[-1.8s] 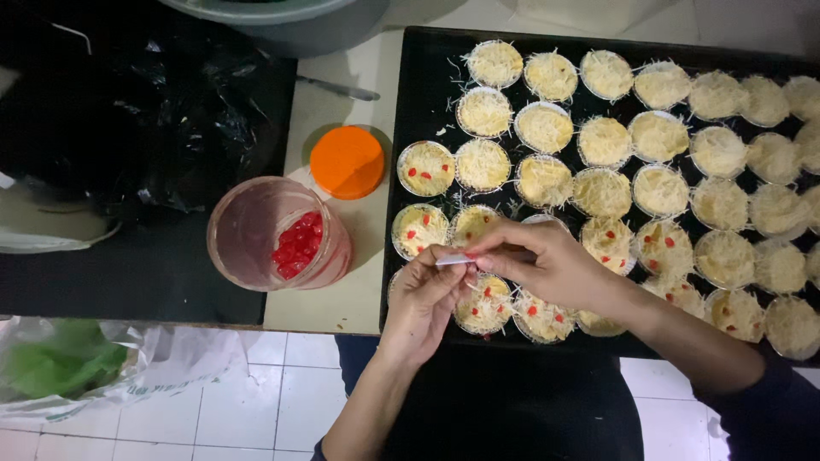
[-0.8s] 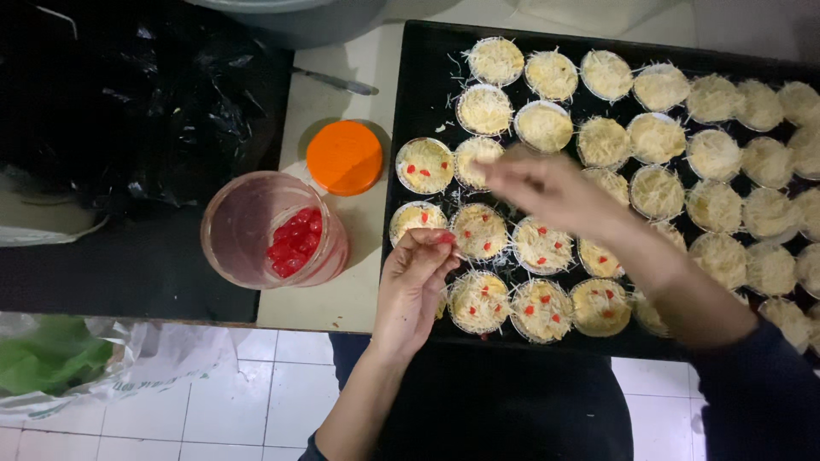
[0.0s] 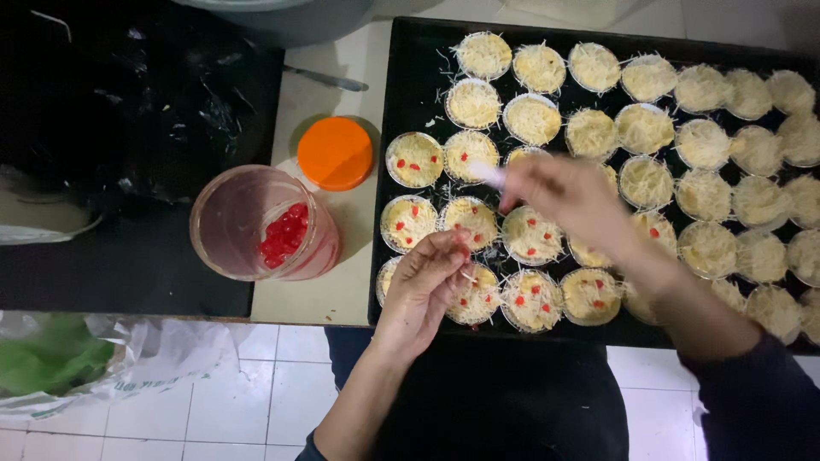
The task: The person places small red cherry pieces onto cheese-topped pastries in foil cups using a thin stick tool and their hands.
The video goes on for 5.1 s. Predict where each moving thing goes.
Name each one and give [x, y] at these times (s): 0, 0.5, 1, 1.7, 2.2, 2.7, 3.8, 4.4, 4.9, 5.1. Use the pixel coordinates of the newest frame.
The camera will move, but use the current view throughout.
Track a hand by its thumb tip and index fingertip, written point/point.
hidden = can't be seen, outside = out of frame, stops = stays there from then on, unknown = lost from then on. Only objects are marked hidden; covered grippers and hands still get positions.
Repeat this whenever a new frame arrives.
thin white plastic knife: [487, 173] [484, 151] [450, 244] [505, 155] [474, 129] [501, 125] [548, 152] [585, 168] [546, 285] [547, 288]
red candied cherry: [461, 239] [442, 247] [454, 234] [450, 250] [437, 242] [456, 231] [461, 256] [495, 255] [533, 270] [538, 276]
left hand: [459, 253]/[465, 238] [437, 247]/[434, 244] [443, 232]/[445, 224] [444, 248]/[446, 236] [433, 240]/[437, 234] [458, 242]/[453, 231] [463, 263]/[470, 241] [488, 259]/[507, 236] [531, 281]/[520, 270] [536, 285]/[519, 281]
right hand: [505, 190]/[495, 187] [482, 164]/[491, 159] [476, 254]/[453, 239] [491, 161]/[485, 166] [482, 141]/[481, 140] [487, 131]/[488, 126] [548, 163]/[550, 162] [594, 196]/[564, 197] [562, 301]/[548, 270] [564, 301]/[549, 273]

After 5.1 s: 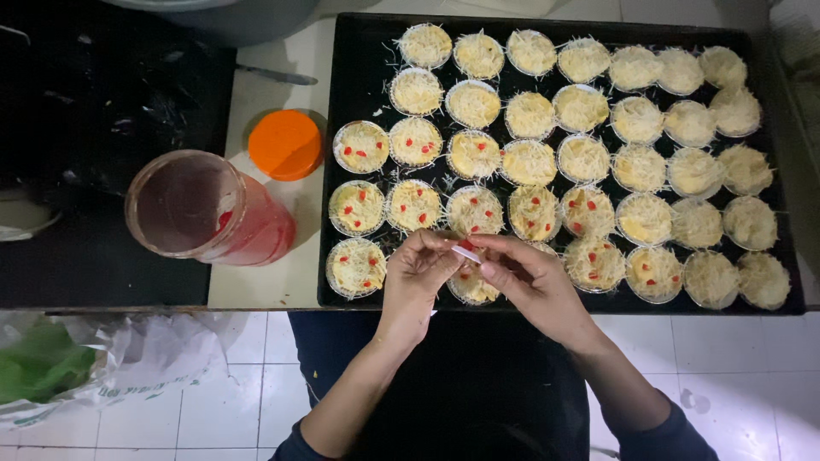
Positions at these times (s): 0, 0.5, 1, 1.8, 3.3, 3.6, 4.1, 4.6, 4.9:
thin white plastic knife: [468, 254] [490, 164] [476, 150] [444, 237] [447, 205] [437, 256] [552, 142] [560, 141] [472, 254]
red candied cherry: [465, 245] [464, 258] [427, 239] [441, 227] [424, 233] [442, 248] [462, 266] [461, 260] hidden
left hand: [463, 253]/[449, 251] [463, 264]/[455, 249] [427, 244]/[429, 238] [446, 233]/[443, 225] [423, 238]/[421, 232] [443, 254]/[441, 246] [459, 272]/[462, 265] [459, 262]/[461, 256] [468, 257]/[458, 236]
right hand: [483, 264]/[470, 239] [500, 173]/[487, 169] [471, 160]/[475, 160] [473, 248]/[450, 217] [461, 214]/[443, 202] [455, 263]/[436, 235] [542, 160]/[542, 152] [550, 138]/[549, 142] [491, 252]/[480, 250]

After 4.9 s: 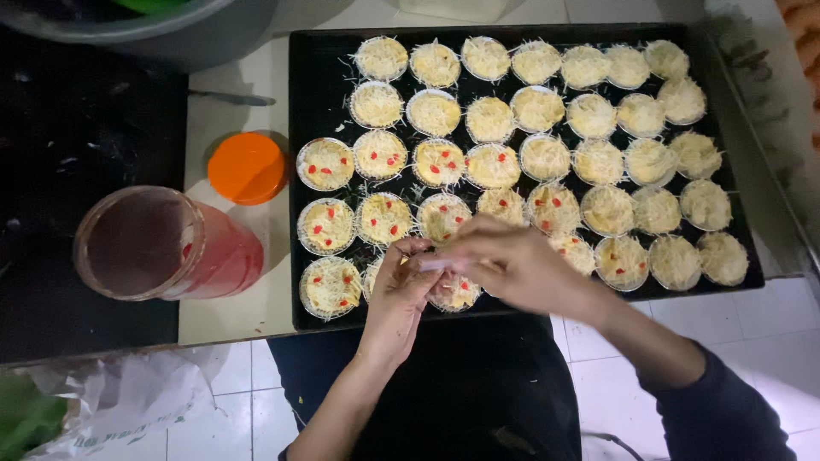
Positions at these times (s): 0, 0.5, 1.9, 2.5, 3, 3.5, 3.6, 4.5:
thin white plastic knife: [442, 262] [530, 166] [624, 289] [555, 305] [507, 315] [491, 323] [492, 317] [480, 219]
black baking tray of pastries: [512, 166] [512, 166] [512, 166] [512, 166] [519, 171] [493, 179] [495, 179] [512, 163]
red candied cherries: hidden hidden hidden hidden [153, 224] [155, 133] [157, 111] [478, 204]
left hand: [439, 265]/[428, 246] [298, 283]/[323, 266] [207, 213]/[201, 235] [197, 240]/[197, 243] [167, 234]/[162, 214] [171, 140]/[149, 110] [178, 124]/[147, 94] [474, 210]/[472, 205]
right hand: [460, 259]/[449, 258] [515, 170]/[515, 173] [602, 296]/[586, 282] [538, 321]/[524, 307] [479, 315]/[482, 314] [465, 321]/[465, 325] [465, 313]/[467, 319] [494, 235]/[487, 204]

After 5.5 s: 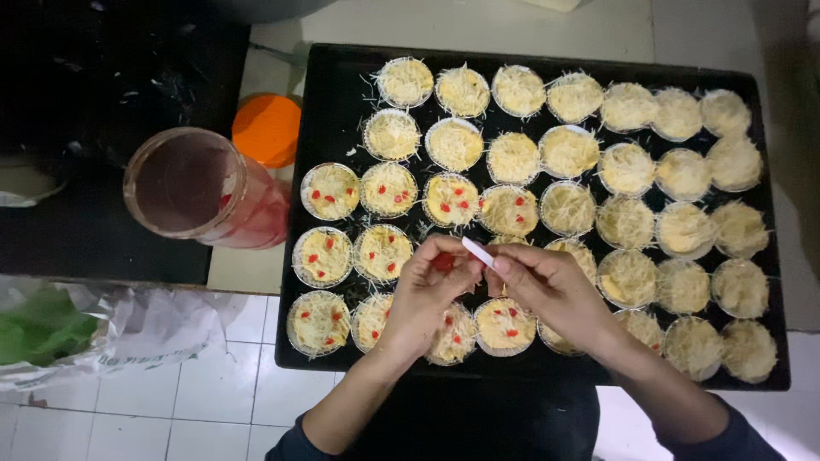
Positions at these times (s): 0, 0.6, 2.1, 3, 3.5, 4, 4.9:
thin white plastic knife: [479, 252] [435, 250] [389, 243] [388, 121] [341, 221] [398, 133] [352, 195]
red candied cherries: [445, 261] [437, 260] [402, 242] [328, 211] [349, 219] [349, 225] [342, 213]
left hand: [478, 266]/[472, 253] [450, 265]/[436, 267] [398, 248]/[385, 248] [330, 216]/[333, 214] [342, 222]/[350, 218] [341, 218]/[361, 208] [339, 215]/[343, 211]
right hand: [496, 265]/[475, 260] [459, 261]/[445, 242] [410, 244]/[398, 229] [389, 127]/[391, 128] [362, 226]/[332, 201] [399, 155]/[392, 148] [371, 194]/[353, 179]

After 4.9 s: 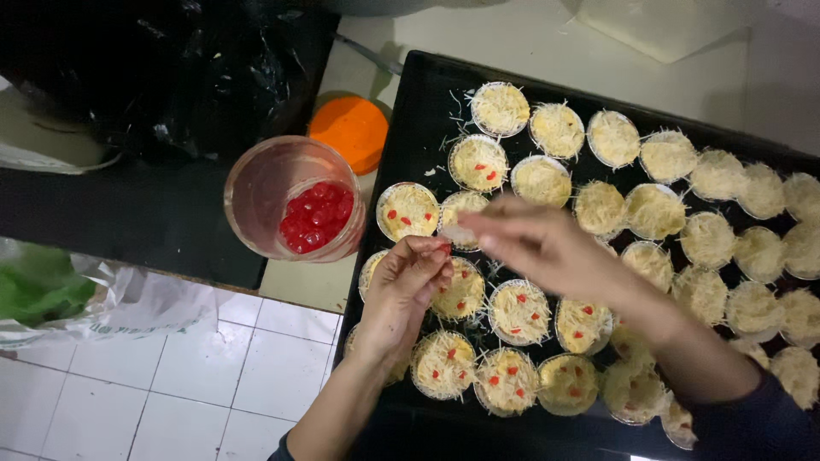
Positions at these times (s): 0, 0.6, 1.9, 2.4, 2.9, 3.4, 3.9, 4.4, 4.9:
thin white plastic knife: [461, 234] [466, 198] [472, 155] [439, 244] [506, 84] [487, 155] [457, 265] [447, 266] [509, 112]
red candied cherries: [443, 250] [451, 256] [429, 268] [436, 274] [428, 257] [429, 245] [446, 252] [457, 273] [445, 252]
left hand: [442, 252]/[443, 246] [447, 259]/[450, 245] [433, 248]/[434, 247] [440, 256]/[449, 253] [437, 264]/[435, 231] [435, 250]/[441, 236] [433, 249]/[451, 232] [451, 269]/[444, 264] [445, 260]/[453, 239]
right hand: [486, 238]/[463, 216] [495, 223]/[479, 216] [477, 164]/[476, 163] [462, 236]/[449, 237] [511, 93]/[510, 97] [498, 188]/[476, 181] [481, 276]/[459, 248] [472, 273]/[451, 254] [520, 128]/[515, 136]

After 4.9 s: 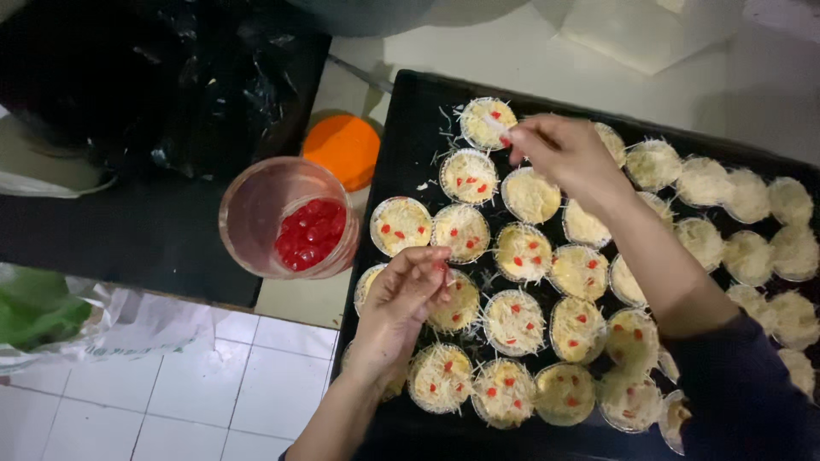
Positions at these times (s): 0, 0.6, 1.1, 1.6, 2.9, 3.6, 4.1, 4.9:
thin white plastic knife: [497, 127] [478, 114] [439, 261] [438, 273] [448, 273] [560, 175] [556, 187] [494, 292]
red candied cherries: [439, 265] [432, 263] [441, 270] [457, 292] [446, 281] [461, 283] [493, 281] [498, 289]
left hand: [439, 273]/[447, 252] [434, 268]/[427, 266] [430, 260]/[425, 258] [455, 292]/[456, 285] [432, 266]/[428, 263] [459, 289]/[458, 283] [488, 289]/[492, 281] [495, 298]/[496, 289]
right hand: [509, 142]/[505, 149] [486, 120]/[486, 121] [463, 264]/[435, 238] [471, 266]/[454, 262] [476, 278]/[448, 248] [581, 187]/[569, 206] [552, 200]/[557, 201] [523, 304]/[502, 286]

